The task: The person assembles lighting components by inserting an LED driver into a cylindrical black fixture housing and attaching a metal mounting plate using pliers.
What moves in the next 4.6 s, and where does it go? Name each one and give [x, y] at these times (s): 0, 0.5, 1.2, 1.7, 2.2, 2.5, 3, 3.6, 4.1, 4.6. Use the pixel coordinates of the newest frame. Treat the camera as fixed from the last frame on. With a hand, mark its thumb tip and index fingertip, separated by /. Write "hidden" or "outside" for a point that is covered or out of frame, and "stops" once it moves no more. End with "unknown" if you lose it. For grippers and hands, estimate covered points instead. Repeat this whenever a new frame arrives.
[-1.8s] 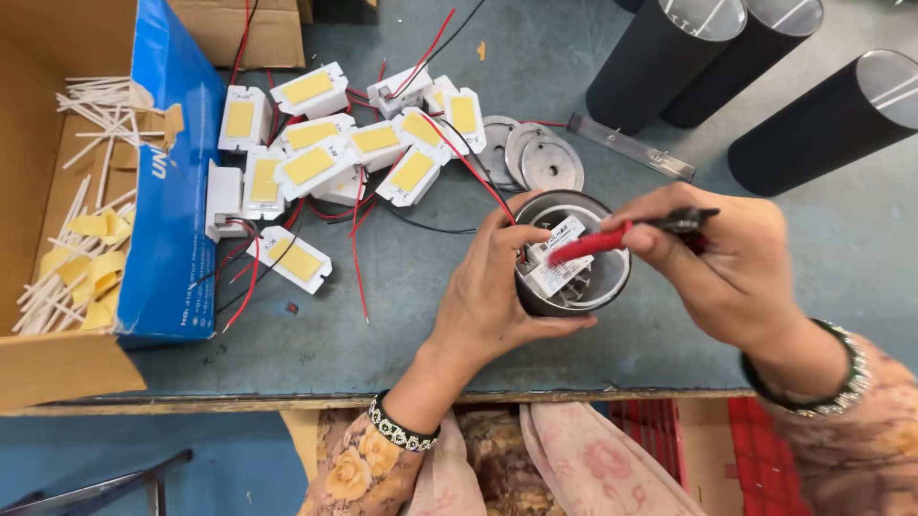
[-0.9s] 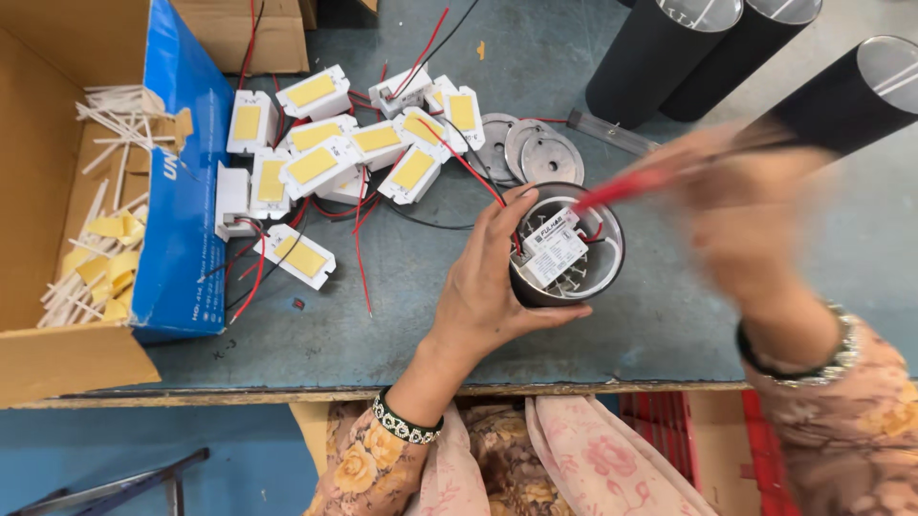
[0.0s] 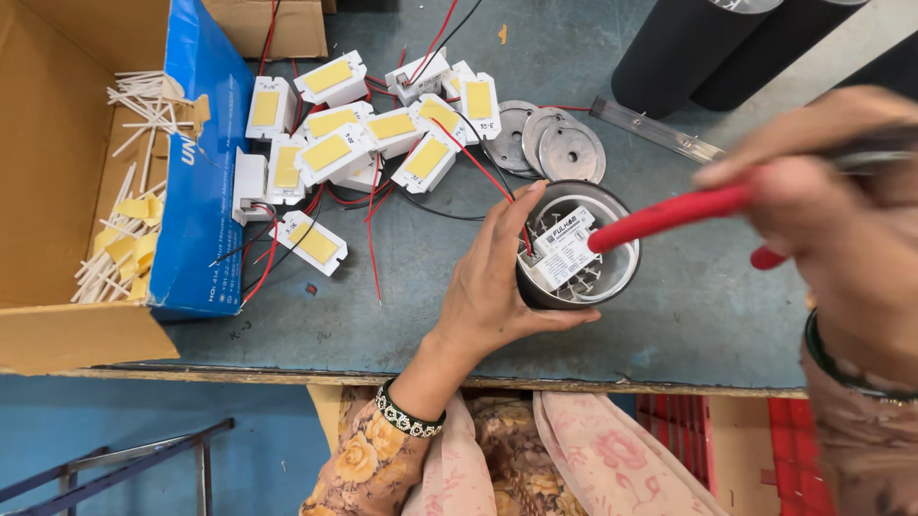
red-handled pliers: [767, 193] [619, 226] [718, 215] [709, 282] stops
black cylindrical housing: [574, 248] [575, 251] [598, 238] [644, 239] stops
round metal mounting plate: [571, 151] [571, 151] [571, 151] [571, 151] [567, 175] [566, 176] [454, 231] [453, 286] stops
white LED driver: [562, 249] [565, 254] [604, 215] [665, 227] stops
left hand: [592, 318]/[530, 186] [591, 320]/[532, 189] [621, 291]/[594, 164] [617, 303]/[583, 182] [552, 206]/[583, 167] [564, 213]/[605, 139] [398, 219]/[450, 179] [404, 276]/[454, 240] [403, 283]/[453, 245] [404, 285]/[449, 246]
right hand: [723, 151]/[690, 165] [624, 224]/[622, 215] [695, 190]/[699, 211] [733, 173]/[739, 150] [610, 143]/[584, 113] [656, 157]/[632, 119] [735, 245]/[744, 225] [726, 307]/[715, 285] [703, 300]/[731, 271] [673, 314]/[663, 275]

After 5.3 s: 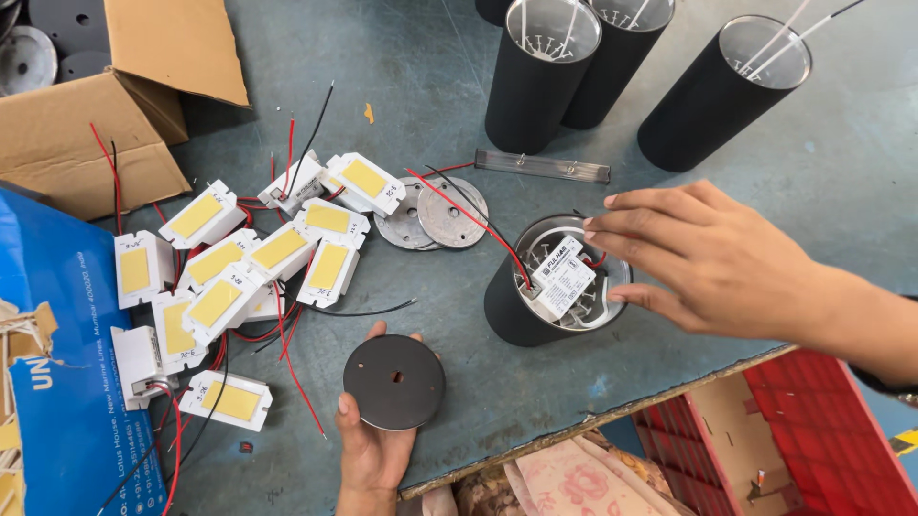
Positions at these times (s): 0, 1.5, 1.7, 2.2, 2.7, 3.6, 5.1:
black cylindrical housing: [555, 280] [555, 280] [538, 277] [506, 304] [506, 304] [506, 304] [538, 290]
round metal mounting plate: [394, 381] [380, 365] [368, 346] [383, 278] [352, 239] [315, 266] [543, 284]
white LED driver: [561, 275] [561, 275] [548, 274] [515, 298] [515, 298] [515, 298] hidden
left hand: [340, 401]/[383, 332] [316, 418]/[375, 335] [303, 398]/[385, 308] [331, 309]/[399, 233] [268, 260]/[357, 185] [224, 314]/[331, 193] [563, 345]/[546, 243]
right hand: [623, 300]/[595, 235] [586, 355]/[544, 219] [550, 322]/[538, 206] [499, 203]/[474, 153] [454, 246]/[439, 217] [462, 255]/[446, 240] [584, 313]/[553, 246]

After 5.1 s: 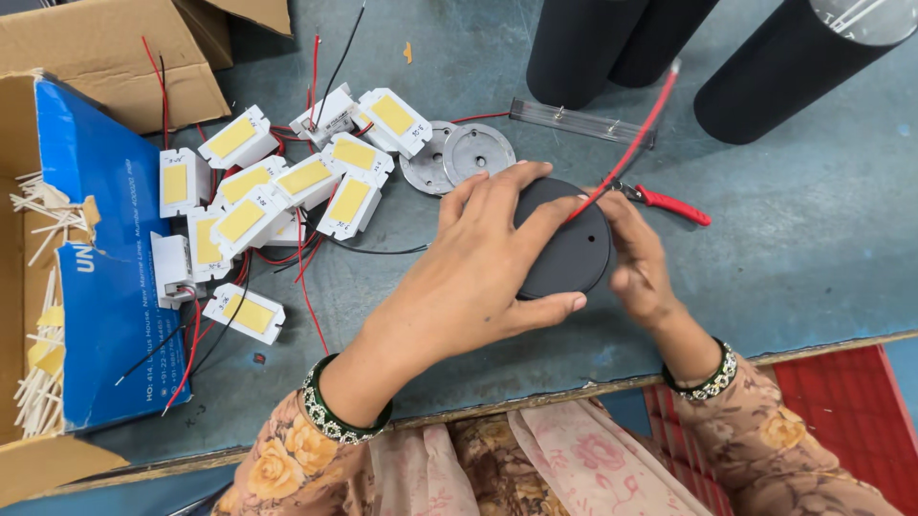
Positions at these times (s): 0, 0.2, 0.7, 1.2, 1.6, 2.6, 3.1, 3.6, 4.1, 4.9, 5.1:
black cylindrical housing: [559, 251] [558, 254] [559, 255] [562, 255] [567, 254] [538, 407] [456, 288] [503, 276] [550, 261] [540, 268] [543, 265]
round metal mounting plate: [559, 238] [560, 241] [559, 242] [561, 240] [563, 240] [454, 359] [357, 286] [392, 274] [430, 246] [426, 270] [449, 261]
left hand: [574, 308]/[571, 198] [574, 309]/[581, 201] [578, 323]/[584, 209] [616, 293]/[564, 179] [612, 281]/[571, 181] [466, 432]/[491, 311] [347, 264]/[385, 235] [378, 271]/[381, 204] [373, 235]/[428, 193] [418, 283]/[421, 219] [445, 274]/[440, 212]
right hand: [605, 282]/[584, 209] [562, 310]/[568, 213] [554, 317]/[558, 221] [547, 301]/[545, 231] [545, 312]/[545, 241] [575, 348]/[486, 352] [505, 366]/[498, 265] [561, 312]/[567, 218] [583, 331]/[648, 243] [623, 294]/[610, 205] [630, 268]/[595, 203]

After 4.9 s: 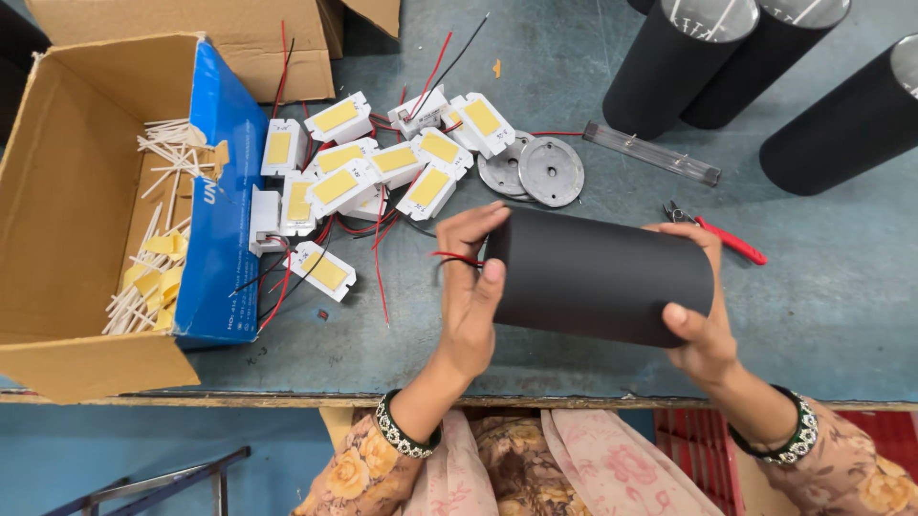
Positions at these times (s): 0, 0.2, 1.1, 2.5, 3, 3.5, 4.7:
black cylindrical housing: [600, 277] [601, 276] [590, 302] [287, 280] outside outside outside
round metal mounting plate: [492, 262] [511, 259] [483, 279] [143, 314] outside outside outside
left hand: [494, 266]/[499, 213] [519, 262]/[517, 210] [470, 258]/[503, 236] [308, 377]/[142, 319] outside outside [57, 190]/[50, 168]
right hand: [677, 314]/[669, 233] [685, 292]/[652, 231] [622, 365]/[677, 292] [577, 289]/[542, 236] [549, 350]/[545, 326] [556, 362]/[544, 358] [562, 380]/[555, 364]

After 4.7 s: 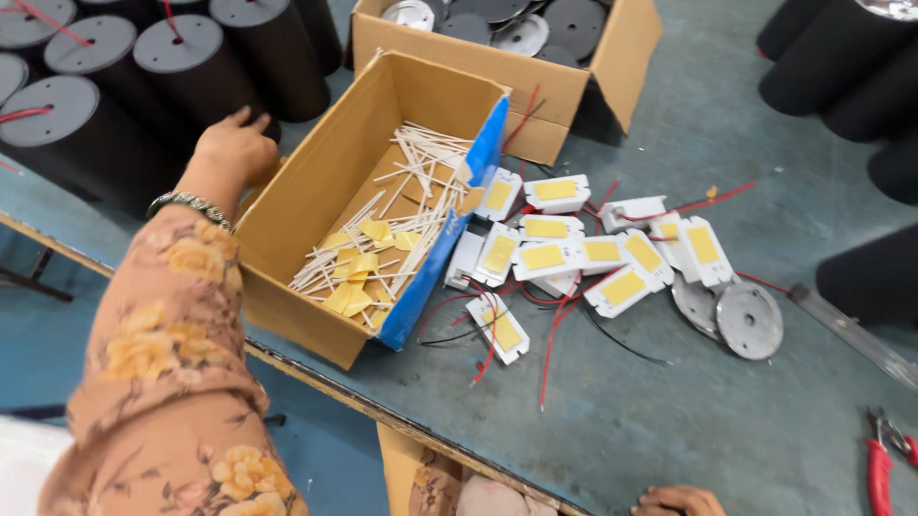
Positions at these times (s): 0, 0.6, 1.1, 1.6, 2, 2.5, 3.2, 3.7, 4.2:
black cylindrical housing: [872, 280] [872, 280] [872, 280] [872, 280] outside outside [905, 465] stops
left hand: [288, 160]/[288, 139] [225, 139]/[227, 118] [526, 424]/[531, 421] [551, 435]/[557, 448] [597, 460]/[600, 440] outside [612, 381]/[618, 374] [571, 359]/[578, 353] [628, 326]/[627, 300]
right hand: outside/[636, 497] outside outside outside outside outside outside unknown

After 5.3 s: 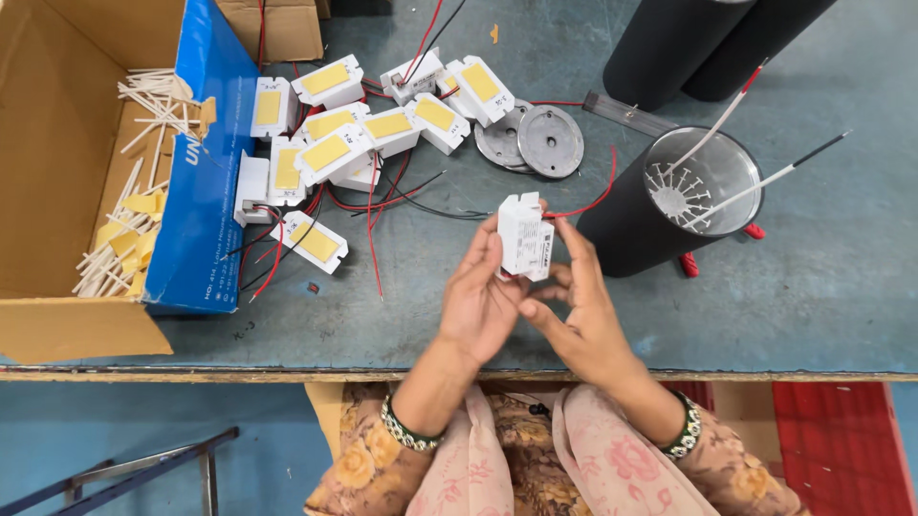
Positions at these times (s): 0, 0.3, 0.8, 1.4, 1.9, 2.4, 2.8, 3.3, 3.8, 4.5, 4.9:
white LED driver: [524, 238] [505, 251] [523, 271] [538, 288] [541, 301] [544, 305] [548, 306] [554, 306] [541, 297] [571, 217] [596, 188]
left hand: [492, 235]/[513, 207] [479, 264]/[479, 225] [469, 318]/[439, 281] [530, 297]/[523, 253] [531, 300]/[539, 261] [533, 308]/[537, 268] [529, 305]/[536, 267] [539, 304]/[546, 269] [516, 294]/[519, 261] [558, 206]/[564, 175] [580, 179]/[584, 147]
right hand: [524, 300]/[563, 215] [521, 302]/[547, 233] [527, 298]/[526, 247] [555, 313]/[559, 262] [550, 322]/[553, 272] [551, 326]/[554, 275] [550, 330]/[556, 279] [559, 324]/[563, 275] outside [667, 151]/[658, 145] [639, 183]/[633, 172]

